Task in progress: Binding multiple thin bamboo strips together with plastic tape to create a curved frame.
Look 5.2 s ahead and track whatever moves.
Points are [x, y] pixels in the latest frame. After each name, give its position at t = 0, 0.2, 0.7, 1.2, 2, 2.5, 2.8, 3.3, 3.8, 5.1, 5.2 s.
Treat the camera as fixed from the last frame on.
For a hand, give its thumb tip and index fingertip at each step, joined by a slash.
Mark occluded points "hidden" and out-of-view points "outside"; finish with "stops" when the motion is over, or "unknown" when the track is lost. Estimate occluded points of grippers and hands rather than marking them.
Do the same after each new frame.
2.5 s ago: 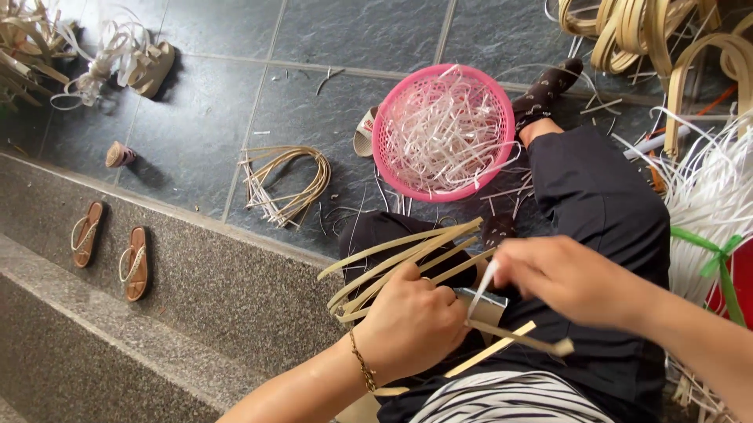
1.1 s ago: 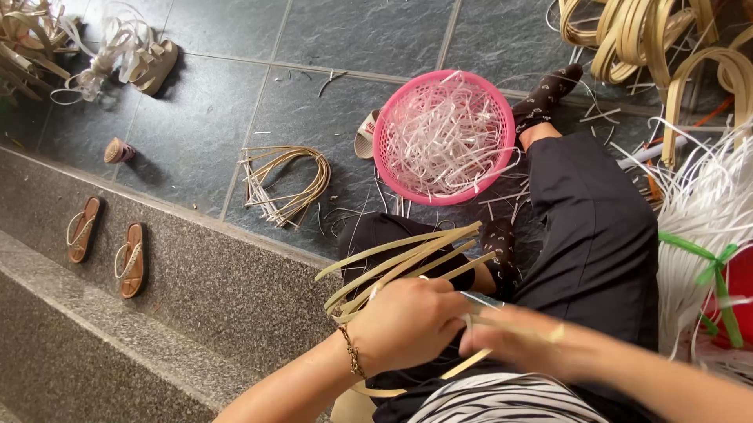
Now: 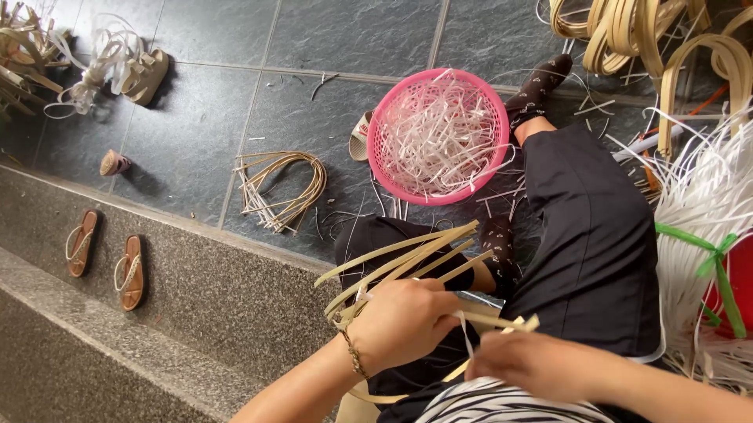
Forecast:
D-shaped bamboo frame with white-wrapped crossbar: [438, 341] [443, 348] [437, 342] [434, 344] [423, 339] [414, 339] [409, 342] [412, 346] [408, 344] stops
white plastic binding strip: [467, 338] [469, 338] [473, 344] [472, 298] [471, 296] [465, 330] [473, 314] [472, 351] [580, 303] [474, 351] [475, 337]
left hand: [457, 323]/[447, 315] [470, 354]/[457, 343] [460, 324]/[451, 321] [465, 332]/[451, 329] [461, 328]/[450, 324] [456, 318]/[443, 318] [458, 328]/[442, 326] [460, 333]/[450, 332] [465, 343]/[458, 335] [465, 331]/[455, 329] [476, 339]/[468, 334]
right hand: [481, 376]/[474, 383] [490, 310]/[467, 306] [486, 381]/[486, 390] [481, 285]/[483, 299] [480, 286]/[483, 294] [489, 359]/[481, 365] [484, 301]/[492, 311] [482, 371]/[475, 384] [481, 325]/[479, 333] [492, 386]/[489, 389] [489, 351]/[486, 359]

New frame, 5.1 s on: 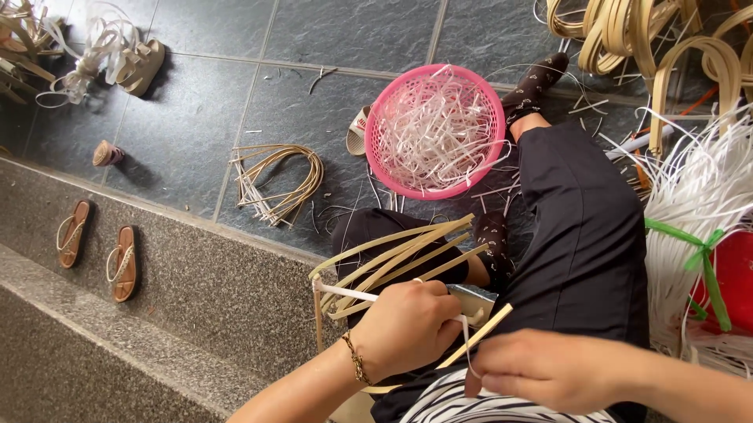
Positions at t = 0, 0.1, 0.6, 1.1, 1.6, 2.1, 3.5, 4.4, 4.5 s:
D-shaped bamboo frame with white-wrapped crossbar: [400, 336] [400, 341] [402, 334] [395, 321] [390, 330] [389, 330] [399, 348] [405, 343] [405, 343]
white plastic binding strip: [467, 347] [468, 334] [507, 242] [387, 224] [420, 227] [410, 215] [437, 247] [488, 352] [489, 355]
left hand: [458, 327]/[448, 326] [469, 335]/[461, 331] [464, 317]/[462, 307] [429, 269]/[430, 263] [437, 292]/[442, 280] [439, 296]/[448, 281] [464, 318]/[452, 309] [456, 304]/[467, 295] [456, 305]/[469, 294]
right hand: [484, 381]/[481, 385] [481, 348]/[478, 356] [480, 274]/[481, 270] [475, 314]/[461, 301] [450, 312]/[437, 276] [449, 314]/[435, 281] [444, 264]/[447, 266] [496, 356]/[484, 346] [494, 358]/[489, 346]

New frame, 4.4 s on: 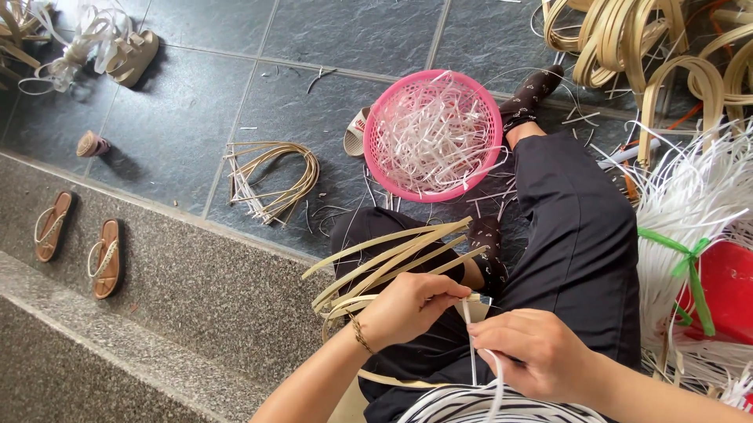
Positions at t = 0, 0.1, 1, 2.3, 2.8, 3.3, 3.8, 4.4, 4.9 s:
white plastic binding strip: [485, 350] [486, 353] [492, 242] [490, 340] [479, 266] [448, 278] [478, 297] [468, 275] [462, 297]
left hand: [455, 302]/[467, 294] [455, 303]/[468, 293] [469, 309]/[484, 295] [463, 290]/[464, 284] [473, 316]/[468, 313] [468, 310]/[466, 307] [474, 308]/[474, 298] [469, 299]/[459, 293] [451, 304]/[464, 288]
right hand: [493, 355]/[481, 345] [491, 357]/[487, 344] [481, 261]/[476, 279] [499, 343]/[491, 328] [475, 288]/[458, 304] [475, 286]/[464, 273] [484, 297]/[480, 281] [464, 271]/[464, 275] [470, 286]/[449, 255]

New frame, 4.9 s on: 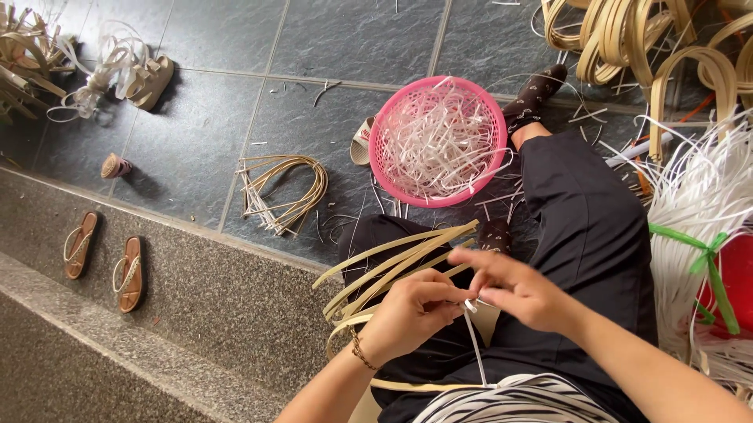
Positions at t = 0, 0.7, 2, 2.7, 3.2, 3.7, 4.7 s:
D-shaped bamboo frame with white-wrapped crossbar: [406, 345] [402, 349] [573, 213] [511, 214] [263, 335] [294, 327] [294, 327]
white plastic binding strip: [469, 305] [458, 342] [514, 243] hidden hidden hidden hidden
green-handled scissors: hidden hidden [697, 409] [613, 359] hidden hidden outside
long curved bamboo strip: hidden hidden hidden hidden [394, 236] [409, 225] hidden
left hand: [459, 313]/[471, 296] [447, 300]/[459, 292] [463, 241]/[467, 236] [438, 256]/[439, 252] [194, 375]/[199, 369] [365, 249]/[358, 236] unknown
right hand: [477, 294]/[455, 264] [464, 390]/[486, 396] [672, 415]/[704, 385] [580, 346]/[604, 320] unknown

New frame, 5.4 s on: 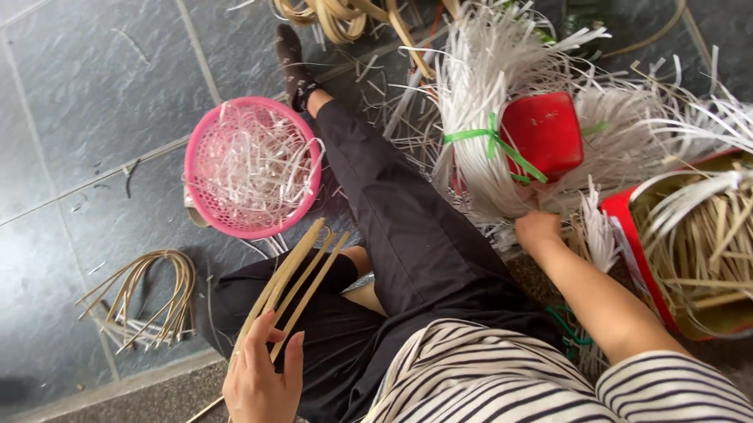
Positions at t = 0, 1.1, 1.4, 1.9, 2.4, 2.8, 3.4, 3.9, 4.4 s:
long curved bamboo strip: [209, 409] outside [287, 410] [286, 416] outside outside outside outside outside
short bamboo crosspiece with bent ends: hidden [332, 315] [329, 322] [297, 245] [372, 237] [365, 322] [369, 353] [366, 357] [369, 360]
left hand: [295, 332]/[265, 309] [300, 333]/[278, 313] [307, 343]/[302, 326] [356, 334]/[325, 333] [189, 392]/[162, 366] outside [298, 344]/[299, 329] [327, 341]/[325, 330] [335, 340]/[331, 328]
right hand: [529, 231]/[530, 229] [357, 315]/[326, 308] [353, 317]/[328, 312] [295, 219]/[285, 229] [364, 212]/[360, 227] [357, 318]/[361, 327] [353, 354]/[372, 358] [356, 352]/[378, 359] [354, 353]/[369, 360]

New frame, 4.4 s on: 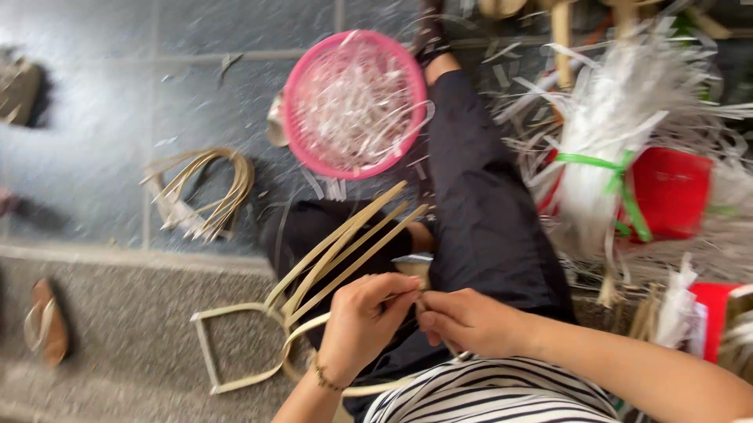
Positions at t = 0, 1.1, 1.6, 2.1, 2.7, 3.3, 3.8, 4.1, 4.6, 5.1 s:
long curved bamboo strip: [288, 350] [301, 340] [291, 351] [292, 344] [290, 349] [284, 349] [285, 347] [284, 348] [285, 348] [292, 345]
short bamboo crosspiece with bent ends: [438, 329] [448, 329] [439, 313] [439, 304] stops
long white plastic binding strip: hidden [558, 222] [529, 181] [505, 184] [473, 195] [535, 223] [538, 235] [537, 235] [529, 222] [507, 178]
left hand: [414, 296]/[414, 284] [421, 293]/[422, 285] [423, 279]/[419, 273] [423, 264]/[421, 258] [429, 270]/[428, 261] [427, 266]/[429, 256] [427, 267]/[432, 258] stops
right hand: [423, 316]/[431, 328] [463, 137]/[455, 131] [680, 73]/[653, 69] [664, 129]/[653, 123] [467, 216]/[458, 212] [459, 259]/[455, 245] [450, 276]/[447, 272] [451, 278]/[446, 275] [445, 269]/[432, 256] [416, 224]/[415, 230]

